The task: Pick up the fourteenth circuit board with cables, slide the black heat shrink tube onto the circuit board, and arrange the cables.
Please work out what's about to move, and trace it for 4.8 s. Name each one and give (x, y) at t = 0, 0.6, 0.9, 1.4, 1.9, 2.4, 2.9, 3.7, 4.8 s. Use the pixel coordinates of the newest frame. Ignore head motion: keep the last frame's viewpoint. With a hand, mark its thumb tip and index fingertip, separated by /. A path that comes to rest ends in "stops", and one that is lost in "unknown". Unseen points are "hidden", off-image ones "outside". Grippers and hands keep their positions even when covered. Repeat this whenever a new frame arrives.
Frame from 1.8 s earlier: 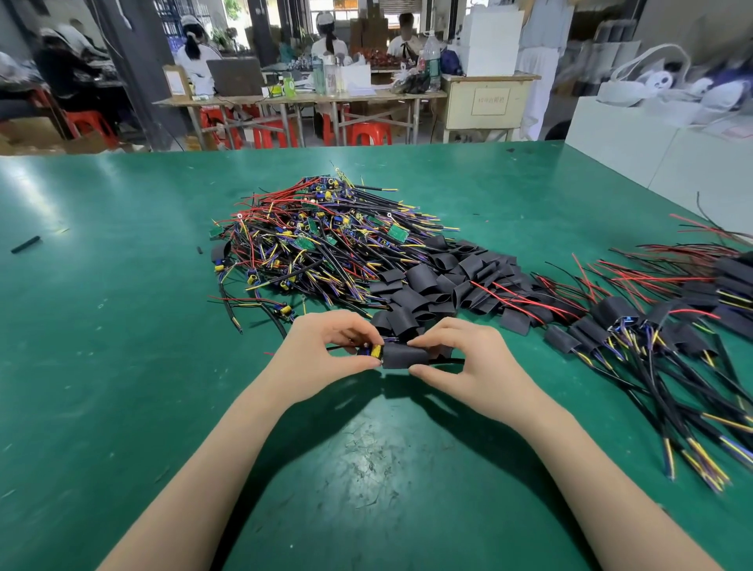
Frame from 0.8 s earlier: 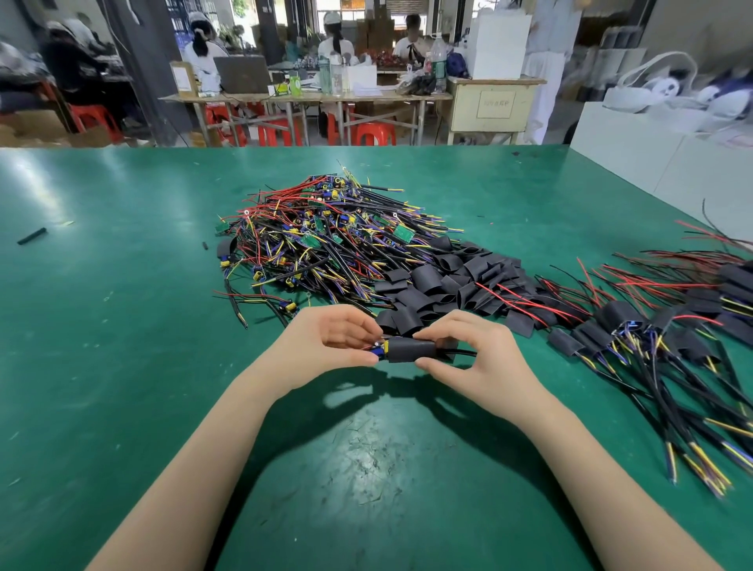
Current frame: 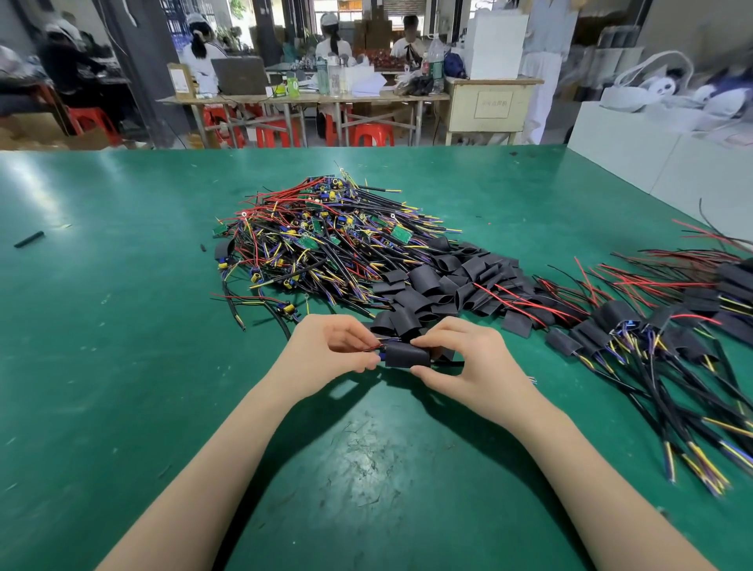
circuit board with cables: (386, 354) (393, 355) (394, 354) (396, 351) (393, 352) (389, 351) (393, 358) (544, 279) (642, 311)
black heat shrink tube: (407, 356) (413, 359) (414, 362) (413, 359) (411, 363) (406, 355) (402, 361) (544, 278) (640, 304)
left hand: (374, 364)/(372, 349) (381, 354)/(379, 350) (380, 354)/(382, 351) (383, 351)/(383, 345) (380, 349)/(380, 352) (377, 345)/(379, 345) (374, 352)/(377, 349) (355, 319)/(365, 309) (329, 296)/(335, 282)
right hand: (414, 370)/(411, 346) (406, 379)/(411, 351) (409, 375)/(411, 359) (412, 373)/(410, 355) (406, 375)/(405, 357) (399, 375)/(410, 358) (396, 378)/(402, 362) (540, 280)/(553, 276) (428, 353)/(431, 336)

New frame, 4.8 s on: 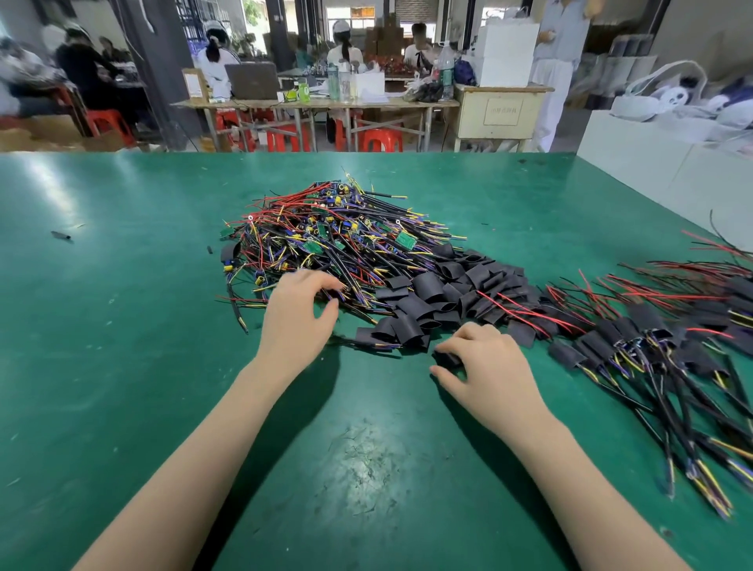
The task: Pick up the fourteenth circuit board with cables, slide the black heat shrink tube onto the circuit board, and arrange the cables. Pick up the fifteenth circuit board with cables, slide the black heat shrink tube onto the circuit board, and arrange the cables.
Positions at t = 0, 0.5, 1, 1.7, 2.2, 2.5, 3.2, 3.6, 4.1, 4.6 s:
circuit board with cables: hidden hidden hidden (267, 137) (322, 332) (324, 335) (339, 351) (362, 358) (355, 376) (390, 378)
black heat shrink tube: (447, 358) (461, 353) (465, 355) (467, 353) (460, 337) (455, 337) (438, 364) (424, 366) (427, 370) (418, 379)
left hand: (331, 301)/(338, 287) (307, 277)/(285, 288) (328, 248)/(338, 243) (279, 144)/(292, 144) (352, 325)/(358, 338) (355, 330)/(360, 342) (370, 350)/(370, 360) (396, 363)/(401, 340) (362, 382)/(362, 367) (390, 370)/(390, 357)
right hand: (429, 360)/(432, 344) (446, 351)/(456, 342) (454, 348)/(456, 337) (467, 357)/(472, 344) (459, 353)/(456, 337) (452, 351)/(449, 329) (442, 377)/(438, 364) (423, 379)/(421, 360) (425, 382)/(421, 364) (411, 390)/(401, 372)

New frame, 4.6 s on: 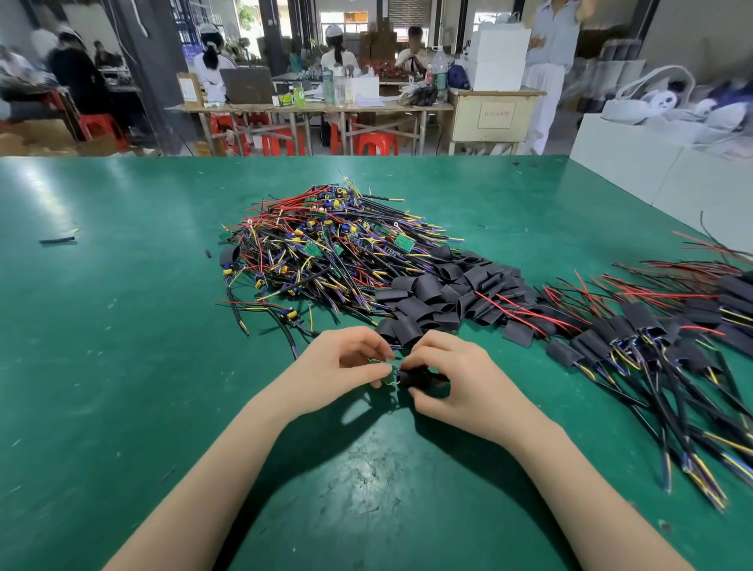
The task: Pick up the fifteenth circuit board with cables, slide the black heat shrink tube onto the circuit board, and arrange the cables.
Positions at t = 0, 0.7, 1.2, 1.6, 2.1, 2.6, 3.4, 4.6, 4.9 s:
circuit board with cables: (392, 379) (376, 377) (369, 363) (375, 371) (369, 380) (368, 383) (388, 352) stops
black heat shrink tube: (420, 379) (412, 377) (409, 371) (407, 365) (401, 364) (402, 371) (414, 352) (413, 343) (414, 351)
left hand: (391, 371)/(391, 358) (390, 390)/(388, 382) (375, 366)/(380, 364) (386, 353)/(391, 371) (386, 369)/(383, 378) (380, 372)/(380, 375) (383, 366)/(383, 343) (385, 363)/(392, 342) (380, 360)/(391, 340)
right hand: (412, 390)/(402, 373) (409, 388)/(403, 374) (408, 381)/(400, 362) (405, 378)/(393, 349) (404, 378)/(388, 345) (400, 387)/(384, 353) (411, 367)/(410, 331) (413, 357)/(412, 328) (411, 364)/(407, 335)

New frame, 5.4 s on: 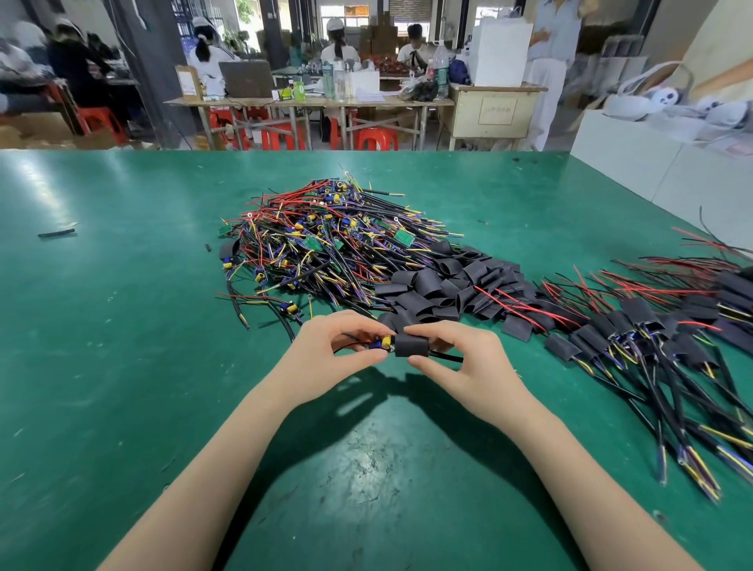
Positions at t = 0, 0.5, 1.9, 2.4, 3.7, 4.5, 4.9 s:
circuit board with cables: (386, 344) (385, 345) (392, 353) (396, 348) (395, 337) (400, 334) (413, 319)
black heat shrink tube: (412, 345) (411, 344) (408, 352) (414, 346) (406, 333) (403, 333) (416, 317)
left hand: (381, 353)/(392, 333) (381, 355)/(392, 333) (378, 365)/(383, 347) (383, 359)/(385, 341) (379, 351)/(376, 341) (384, 345)/(391, 324) (387, 343)/(390, 315)
right hand: (410, 358)/(404, 329) (411, 357)/(403, 328) (404, 364)/(398, 332) (404, 360)/(404, 320) (412, 343)/(416, 317) (417, 342)/(413, 323) (437, 324)/(434, 300)

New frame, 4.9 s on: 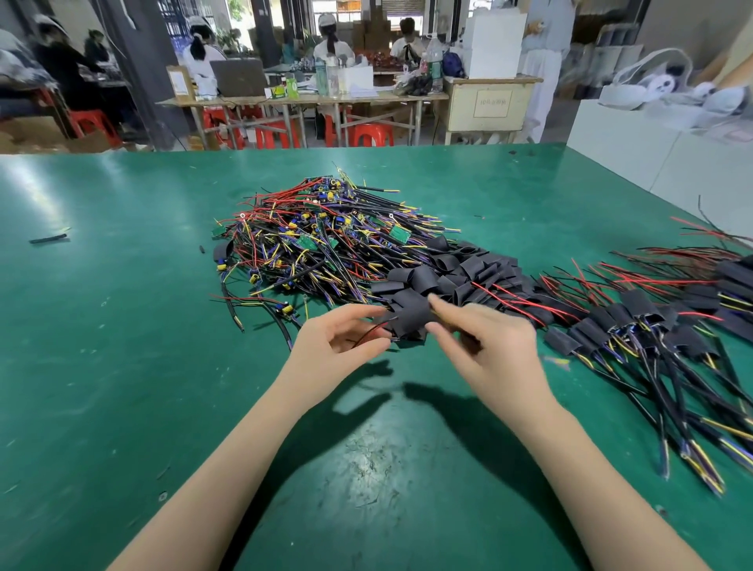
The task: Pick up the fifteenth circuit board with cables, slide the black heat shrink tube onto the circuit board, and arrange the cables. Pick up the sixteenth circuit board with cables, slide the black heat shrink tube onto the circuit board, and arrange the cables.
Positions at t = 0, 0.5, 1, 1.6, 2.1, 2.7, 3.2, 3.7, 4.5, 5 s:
circuit board with cables: (409, 317) (625, 305) (617, 310) (606, 315) stops
black heat shrink tube: (412, 316) (624, 298) (614, 303) (601, 309) stops
circuit board with cables: hidden hidden hidden hidden hidden (327, 240) (323, 233) (282, 283) (289, 321) (298, 327)
black heat shrink tube: hidden hidden hidden hidden (452, 326) (453, 336) (455, 337) (454, 338) (464, 342) (468, 324)
left hand: (383, 342)/(386, 314) (367, 327)/(371, 307) (373, 336)/(378, 326) (326, 282)/(334, 267) (310, 244)/(305, 241) (324, 231)/(318, 225) (313, 223)/(325, 218) (280, 272)/(306, 272) (309, 336)/(309, 329) (331, 334)/(335, 329)
right hand: (433, 322)/(430, 297) (635, 307)/(652, 307) (519, 297)/(527, 289) (443, 333)/(441, 320) (458, 334)/(443, 309) (463, 332)/(454, 311) (452, 337)/(443, 318) (447, 338)/(443, 323) (457, 351)/(459, 333) (469, 336)/(462, 317)

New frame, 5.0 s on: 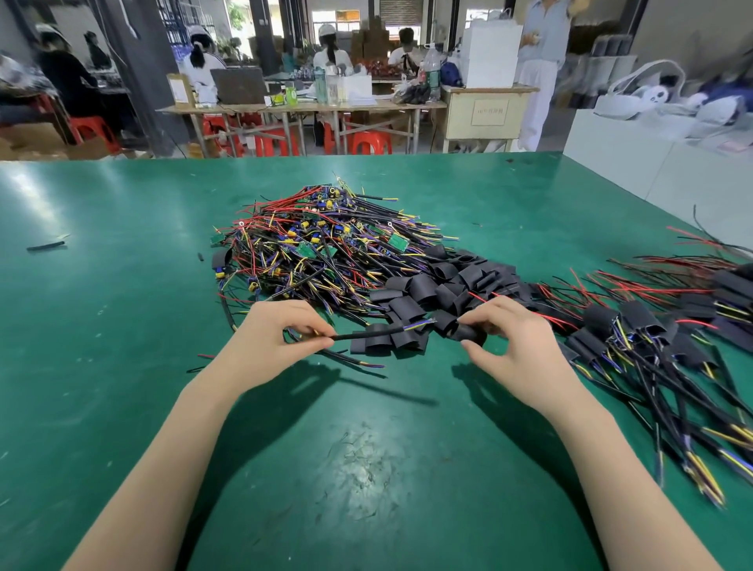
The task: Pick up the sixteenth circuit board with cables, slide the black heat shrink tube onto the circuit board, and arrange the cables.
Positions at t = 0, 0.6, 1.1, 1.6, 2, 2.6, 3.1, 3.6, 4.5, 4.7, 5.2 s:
circuit board with cables: (296, 337) (309, 347) (328, 354) (352, 385) (369, 367) (376, 354) (375, 351) (374, 351) (379, 358) (378, 357) (382, 351)
black heat shrink tube: (467, 333) (443, 347) (438, 370) (428, 378) (412, 372) (404, 360) (404, 357) (397, 357) (403, 365) stops
left hand: (329, 344)/(334, 339) (336, 358)/(339, 354) (355, 365)/(356, 363) (349, 397)/(353, 356) (368, 376)/(367, 364) (374, 363)/(387, 342) (378, 360)/(385, 342) (375, 356)/(388, 340) (380, 369)/(387, 349) (371, 368)/(374, 334) (373, 361)/(374, 345)
right hand: (468, 345)/(461, 327) (442, 361)/(434, 338) (433, 377)/(424, 357) (421, 386)/(413, 364) (409, 383)/(401, 363) (403, 372)/(395, 347) (402, 366)/(396, 340) (394, 370)/(395, 341) (405, 380)/(399, 356) (406, 378)/(401, 349) (395, 379)/(395, 343)

